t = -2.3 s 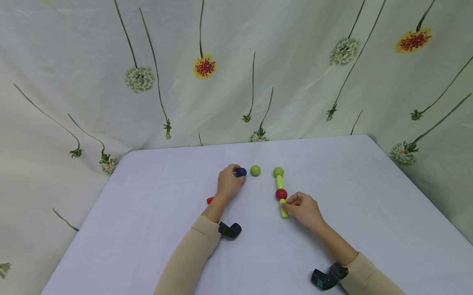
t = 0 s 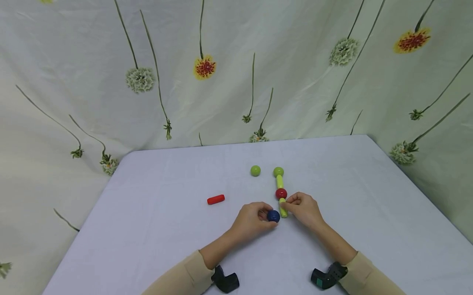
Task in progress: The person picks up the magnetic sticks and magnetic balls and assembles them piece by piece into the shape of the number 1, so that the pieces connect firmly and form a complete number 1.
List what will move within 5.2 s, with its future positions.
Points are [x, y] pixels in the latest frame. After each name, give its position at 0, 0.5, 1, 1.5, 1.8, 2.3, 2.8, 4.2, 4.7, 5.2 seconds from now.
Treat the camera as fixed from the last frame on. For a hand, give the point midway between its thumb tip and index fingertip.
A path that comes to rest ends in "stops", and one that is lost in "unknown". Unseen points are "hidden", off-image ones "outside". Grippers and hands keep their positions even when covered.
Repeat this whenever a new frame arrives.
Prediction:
blue magnetic ball: [273, 216] [278, 221] [283, 224] stops
left hand: [266, 218] [270, 222] [274, 226] [276, 225] [275, 224] [276, 222] [275, 222] [274, 222] [261, 217] [235, 204]
right hand: [276, 204] [276, 204] [275, 204] [276, 203] [276, 203] [276, 204] [276, 203] [279, 206] [279, 212] [277, 216]

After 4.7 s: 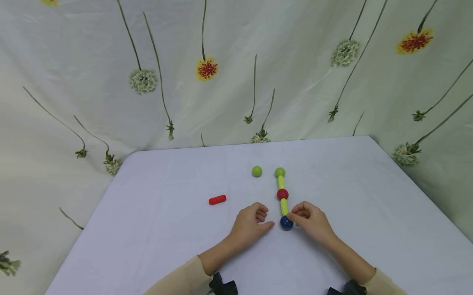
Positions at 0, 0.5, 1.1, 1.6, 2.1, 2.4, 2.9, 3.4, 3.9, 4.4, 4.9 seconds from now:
blue magnetic ball: [287, 223] [286, 222] [286, 222] [287, 222] [286, 222] [286, 221] [286, 219] [284, 215] [282, 210] [282, 206] [281, 204]
red magnetic stick: [217, 200] [217, 200] [217, 200] [218, 199] [219, 200] [225, 198] [233, 204] [247, 218] [259, 225] [265, 225] [271, 224]
chain of yellow magnetic sticks with green and red balls: [282, 194] [282, 194] [282, 194] [282, 194] [282, 194] [282, 194] [282, 192] [281, 189] [280, 185] [280, 182] [280, 180]
left hand: [262, 217] [236, 204] [212, 195] [213, 198] [214, 198] [219, 198] [228, 202] [241, 211] [253, 218] [259, 218] [263, 216]
right hand: [281, 213] [279, 217] [278, 217] [278, 218] [278, 218] [278, 217] [277, 215] [275, 210] [274, 205] [273, 202] [273, 199]

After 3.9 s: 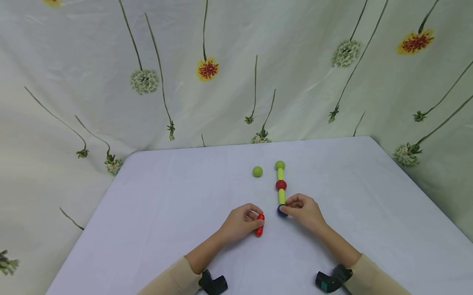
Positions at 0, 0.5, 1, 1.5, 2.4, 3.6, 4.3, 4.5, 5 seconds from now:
red magnetic stick: [260, 225] [266, 225] [271, 224] [278, 223] [283, 221] stops
left hand: [254, 218] [260, 218] [263, 216] [269, 217] [272, 216] [272, 214] [272, 214] [272, 215] [261, 204]

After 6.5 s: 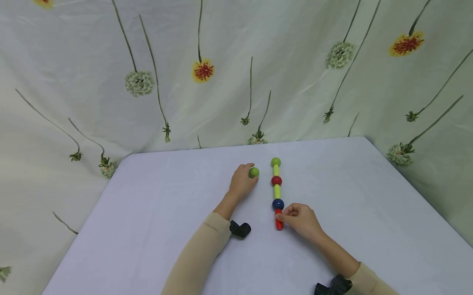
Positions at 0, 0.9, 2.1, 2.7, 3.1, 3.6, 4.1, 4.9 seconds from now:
green magnetic ball: [254, 172] [253, 173] [251, 182] [256, 199] [259, 211] [265, 226] [274, 238] [279, 239]
left hand: [246, 170] [245, 172] [243, 183] [248, 201] [252, 213] [257, 227] [267, 239] [271, 240]

